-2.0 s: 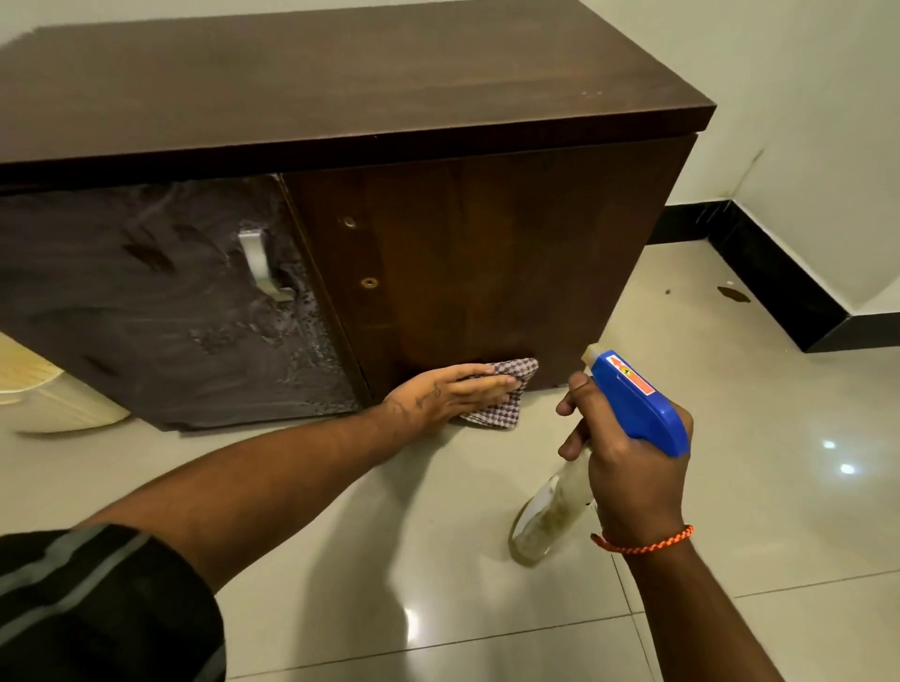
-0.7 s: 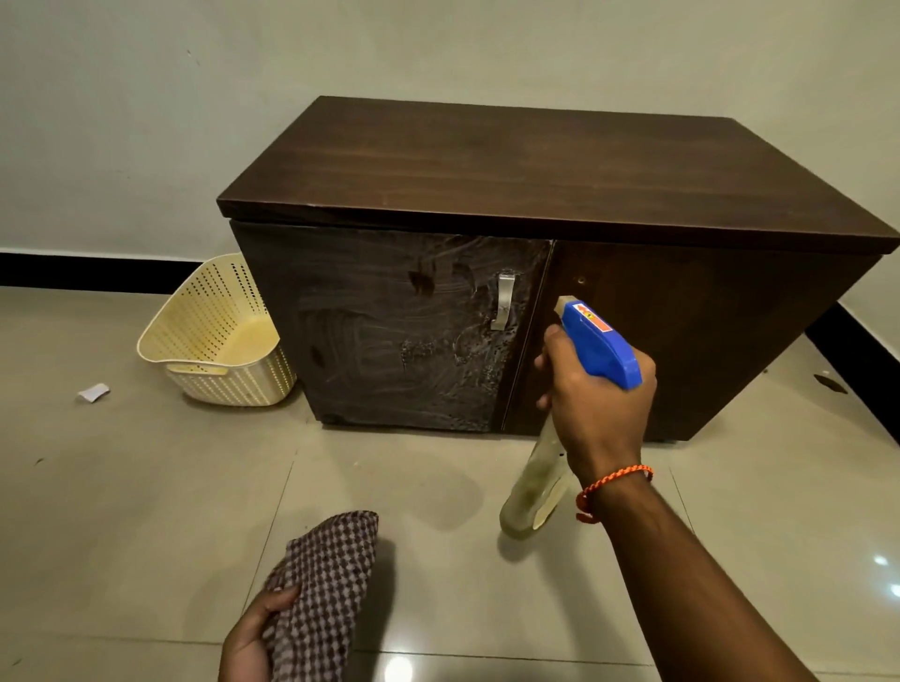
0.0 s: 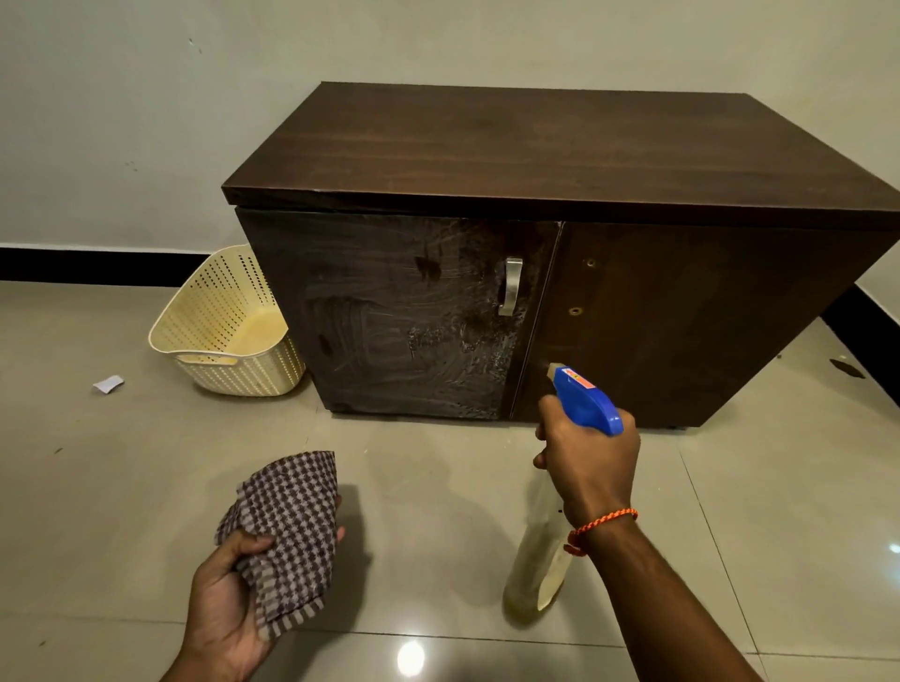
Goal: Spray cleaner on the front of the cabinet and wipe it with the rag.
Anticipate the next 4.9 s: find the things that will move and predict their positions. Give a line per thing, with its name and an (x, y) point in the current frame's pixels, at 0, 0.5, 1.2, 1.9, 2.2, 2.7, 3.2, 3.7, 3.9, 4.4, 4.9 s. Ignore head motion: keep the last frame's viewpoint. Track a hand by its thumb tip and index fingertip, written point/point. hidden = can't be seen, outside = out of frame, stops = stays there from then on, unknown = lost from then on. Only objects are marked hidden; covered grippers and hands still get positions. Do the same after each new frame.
checkered rag: (290, 534) (298, 520) (318, 497) (287, 461) (288, 466) (293, 469) (300, 473) (298, 477) (291, 472) stops
clear spray bottle with blue trigger head: (560, 489) (558, 535) (557, 543) (519, 408) (522, 442) (529, 505) (536, 538) (472, 414) (455, 399) (462, 442) (482, 501)
left hand: (274, 543)/(290, 490) (290, 529)/(304, 484) (315, 495)/(333, 467) (288, 463)/(303, 437) (288, 469)/(299, 443) (292, 473)/(304, 446) (302, 477)/(313, 449) (300, 479)/(309, 451) (293, 476)/(302, 449) stops
right hand: (550, 402)/(550, 416) (539, 438)/(553, 449) (539, 444)/(541, 455) (503, 323)/(500, 346) (504, 356)/(502, 376) (506, 410)/(505, 424) (502, 442)/(508, 451) (441, 328)/(439, 356) (417, 310)/(418, 335) (422, 352)/(432, 373) (438, 403)/(441, 415)

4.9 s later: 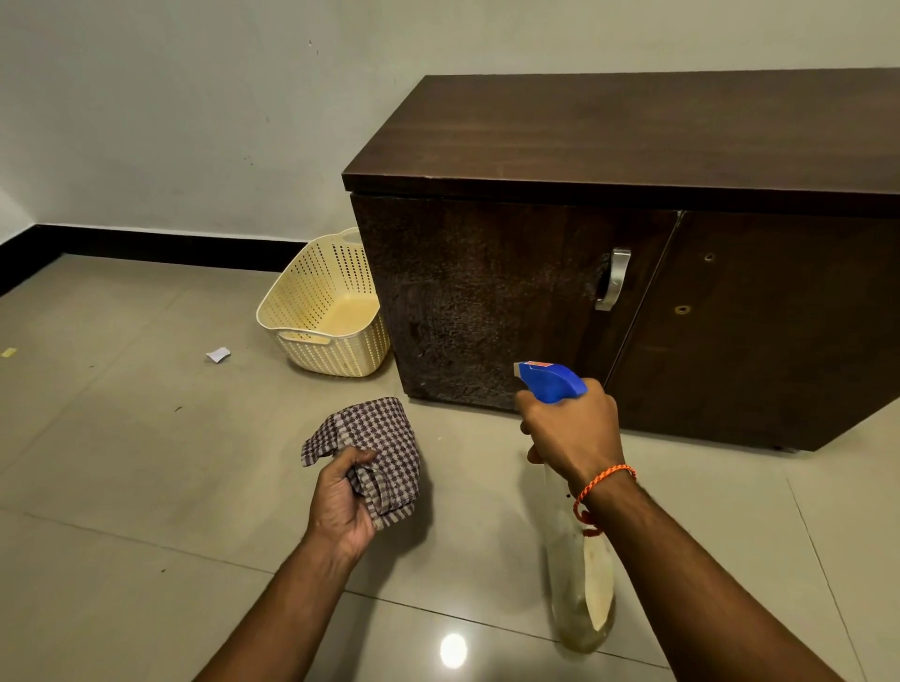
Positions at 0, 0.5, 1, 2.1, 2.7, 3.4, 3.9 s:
checkered rag: (375, 454) (367, 438) (364, 234) (660, 263) (402, 249) (559, 304) (544, 322)
clear spray bottle with blue trigger head: (568, 499) (593, 497) (656, 499) (731, 510) (704, 506) (708, 503) (699, 516)
left hand: (379, 457)/(386, 434) (375, 437)/(366, 417) (410, 250)/(395, 228) (642, 295)/(693, 236) (421, 266)/(374, 207) (554, 332)/(579, 275) (526, 351)/(574, 322)
right hand: (526, 395)/(529, 407) (560, 406)/(561, 421) (607, 416)/(608, 430) (708, 427)/(701, 436) (680, 428)/(669, 443) (680, 426)/(670, 436) (669, 429)/(665, 449)

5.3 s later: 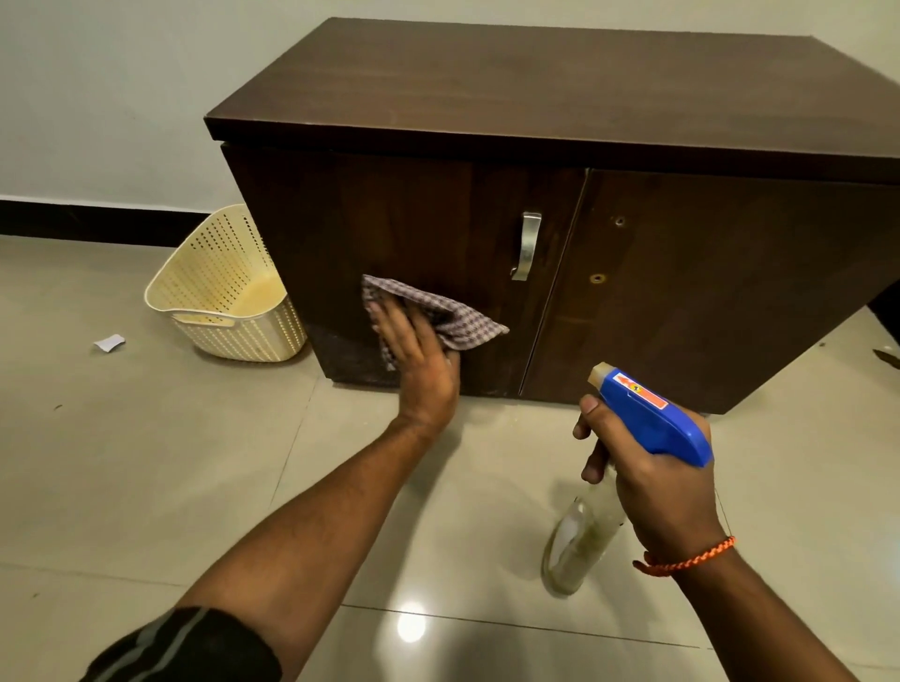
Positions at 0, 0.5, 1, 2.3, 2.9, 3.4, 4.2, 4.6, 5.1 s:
checkered rag: (429, 316) (510, 354) (328, 348) (470, 359) (396, 300) (344, 271) (329, 235) (467, 207) (502, 260)
clear spray bottle with blue trigger head: (615, 481) (638, 490) (610, 485) (639, 490) (599, 472) (590, 469) (597, 468) (611, 468) (628, 476)
left hand: (458, 342)/(416, 298) (489, 389)/(498, 332) (364, 369)/(302, 347) (501, 373)/(445, 368) (439, 325)/(404, 267) (380, 297)/(380, 242) (371, 264)/(364, 201) (495, 243)/(524, 184) (518, 318)/(540, 277)
right hand: (596, 401)/(586, 421) (621, 414)/(609, 435) (590, 415)/(579, 438) (623, 420)/(611, 442) (579, 400)/(571, 417) (567, 388)/(562, 410) (572, 387)/(568, 407) (589, 389)/(585, 406) (612, 391)/(605, 410)

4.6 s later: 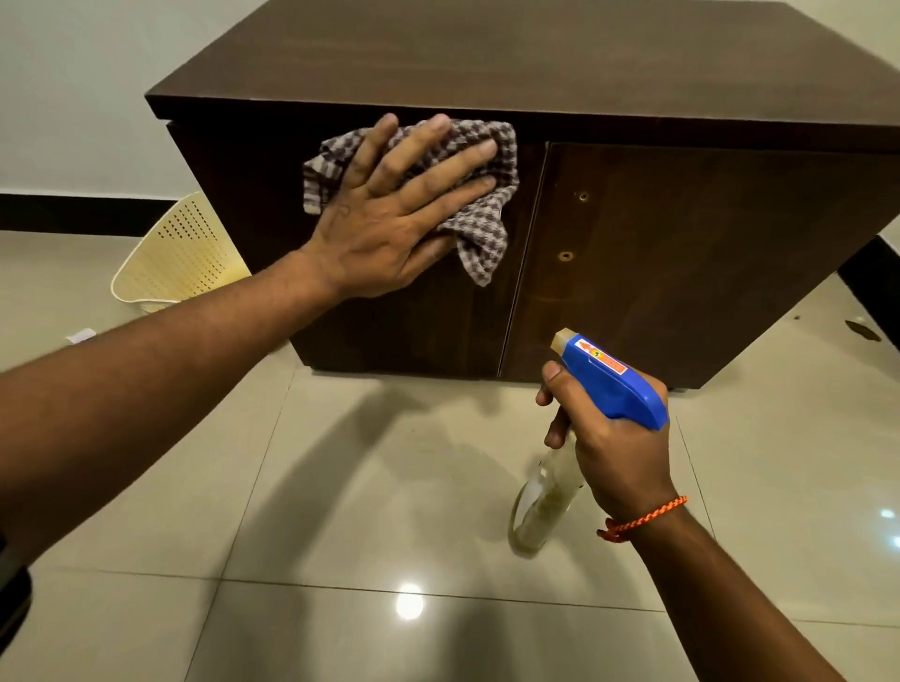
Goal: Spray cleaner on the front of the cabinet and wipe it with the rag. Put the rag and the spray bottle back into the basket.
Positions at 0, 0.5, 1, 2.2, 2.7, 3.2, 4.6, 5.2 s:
checkered rag: (429, 186) (470, 239) (442, 273) (194, 186) (380, 350) (505, 370) hidden hidden
clear spray bottle with blue trigger head: (575, 443) (592, 450) (584, 448) (549, 442) (584, 449) (607, 448) hidden hidden
left hand: (460, 222)/(486, 159) (488, 298)/(509, 256) (432, 265)/(475, 243) (220, 202)/(176, 202) (399, 354)/(371, 375) (507, 351)/(516, 359) unknown
right hand: (553, 366)/(550, 383) (576, 367)/(570, 387) (566, 371)/(558, 387) (530, 366)/(526, 386) (567, 376)/(561, 398) (591, 375)/(585, 384) unknown

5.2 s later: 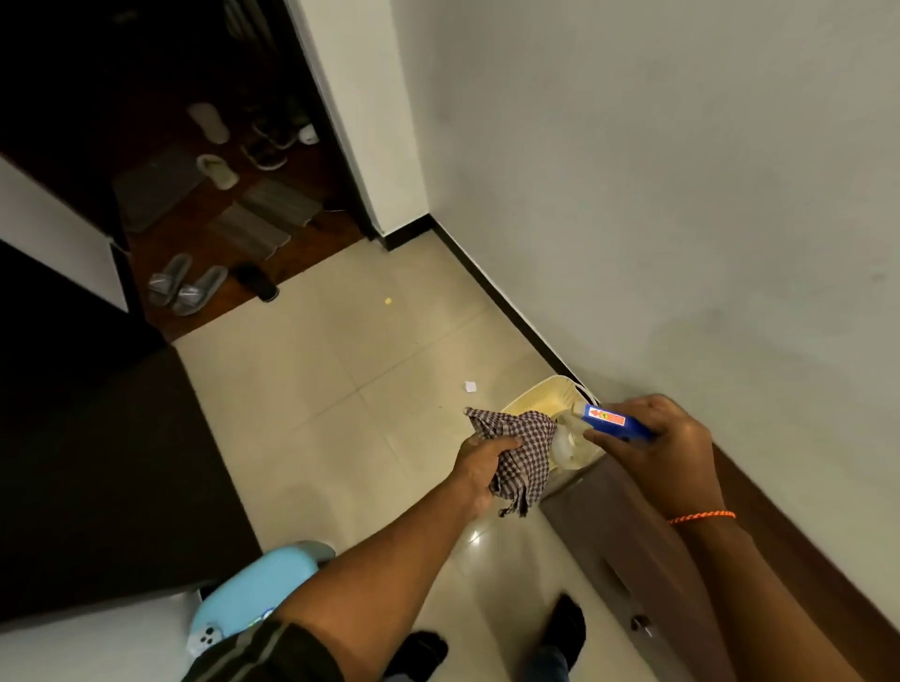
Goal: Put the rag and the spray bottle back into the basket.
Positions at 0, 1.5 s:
checkered rag: (517, 454) (530, 434)
clear spray bottle with blue trigger head: (584, 435) (556, 409)
right hand: (590, 441)/(601, 409) (565, 411)/(565, 400)

